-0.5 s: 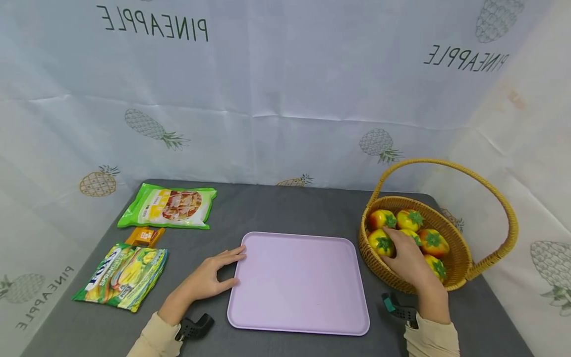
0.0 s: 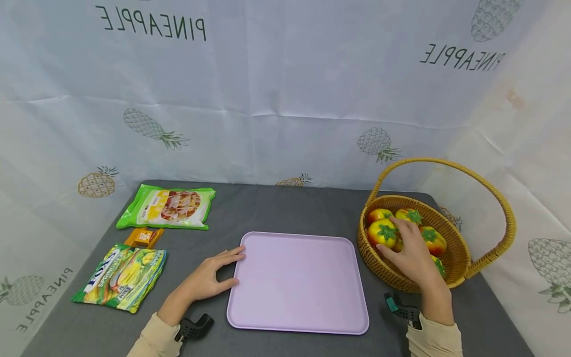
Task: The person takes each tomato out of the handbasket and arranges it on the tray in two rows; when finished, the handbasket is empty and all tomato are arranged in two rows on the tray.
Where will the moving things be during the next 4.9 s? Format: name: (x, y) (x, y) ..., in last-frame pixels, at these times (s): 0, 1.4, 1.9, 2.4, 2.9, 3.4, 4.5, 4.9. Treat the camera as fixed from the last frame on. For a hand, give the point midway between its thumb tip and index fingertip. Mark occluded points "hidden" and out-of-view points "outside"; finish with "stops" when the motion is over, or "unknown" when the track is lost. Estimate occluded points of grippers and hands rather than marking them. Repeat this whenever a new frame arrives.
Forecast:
yellow-red tomato: (383, 235) (292, 244) (273, 243) stops
right hand: (386, 234) (291, 244) (271, 242) (271, 240) (273, 241) (301, 232) (398, 227) (403, 235)

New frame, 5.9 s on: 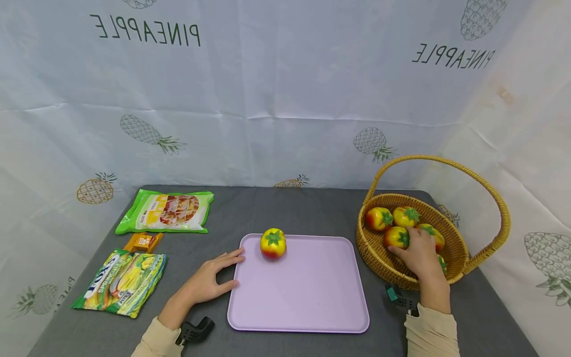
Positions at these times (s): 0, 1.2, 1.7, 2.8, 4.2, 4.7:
yellow-red tomato: (397, 239) (360, 221) (332, 229) (303, 245) stops
right hand: (402, 240) (363, 222) (332, 230) (301, 245) (327, 229) (359, 226)

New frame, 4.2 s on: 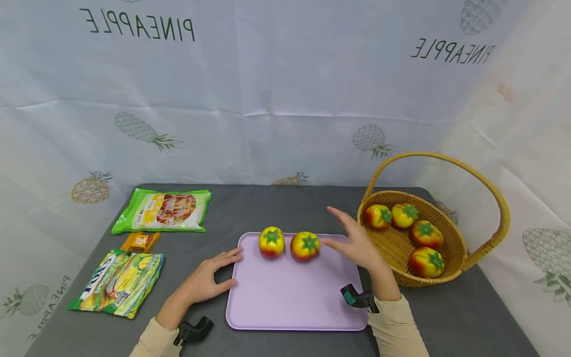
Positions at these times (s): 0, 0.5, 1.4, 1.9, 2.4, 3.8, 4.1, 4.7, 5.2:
yellow-red tomato: (426, 263) (426, 263) (426, 263) (424, 261) (423, 262) (371, 232) (354, 232) (335, 242) (332, 246)
right hand: (326, 227) (357, 224) (427, 247) (424, 255) (426, 259) (373, 231) (354, 231) (330, 241) (328, 245)

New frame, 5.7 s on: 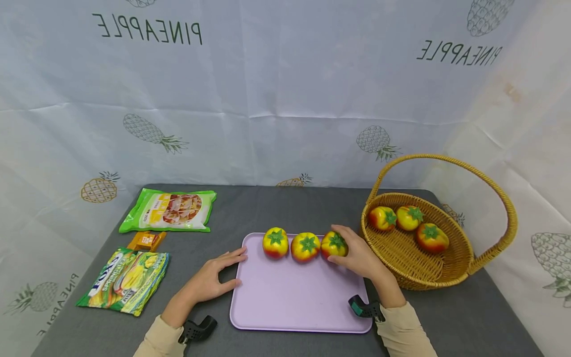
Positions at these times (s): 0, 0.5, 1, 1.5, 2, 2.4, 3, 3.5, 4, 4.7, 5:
yellow-red tomato: (382, 219) (382, 219) (382, 219) (382, 219) (382, 219) (381, 220) (379, 222) (380, 222) (385, 221) (340, 237) (312, 245)
right hand: (330, 244) (332, 240) (338, 236) (373, 222) (386, 218) (387, 217) (387, 221) (386, 222) (387, 220) (341, 238) (310, 247)

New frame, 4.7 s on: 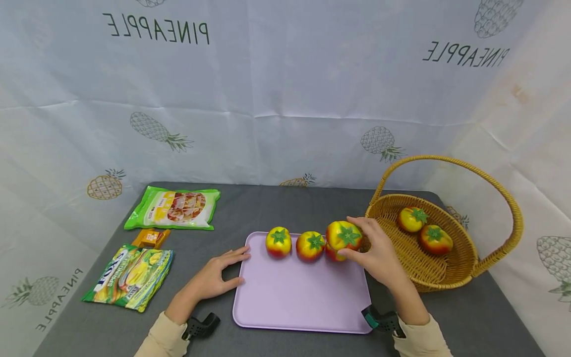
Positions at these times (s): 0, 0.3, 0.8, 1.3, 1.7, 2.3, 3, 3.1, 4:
yellow-red tomato: (344, 237) (315, 245) (276, 268) (271, 281) stops
right hand: (344, 238) (314, 247) (272, 270) (267, 282) (269, 282) (271, 280) (283, 267) (290, 261) (412, 226)

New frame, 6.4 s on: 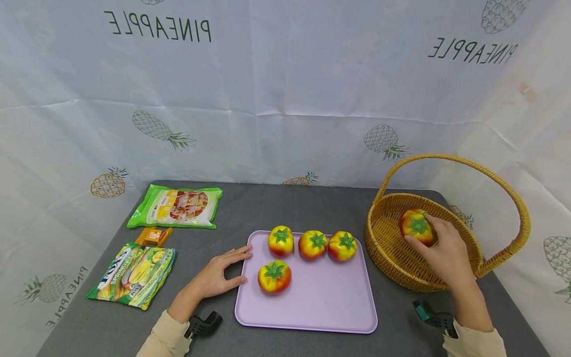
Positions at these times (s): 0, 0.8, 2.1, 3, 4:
yellow-red tomato: (418, 229) (353, 249) (310, 281) stops
right hand: (421, 227) (351, 251) (306, 286) (312, 280) (408, 213)

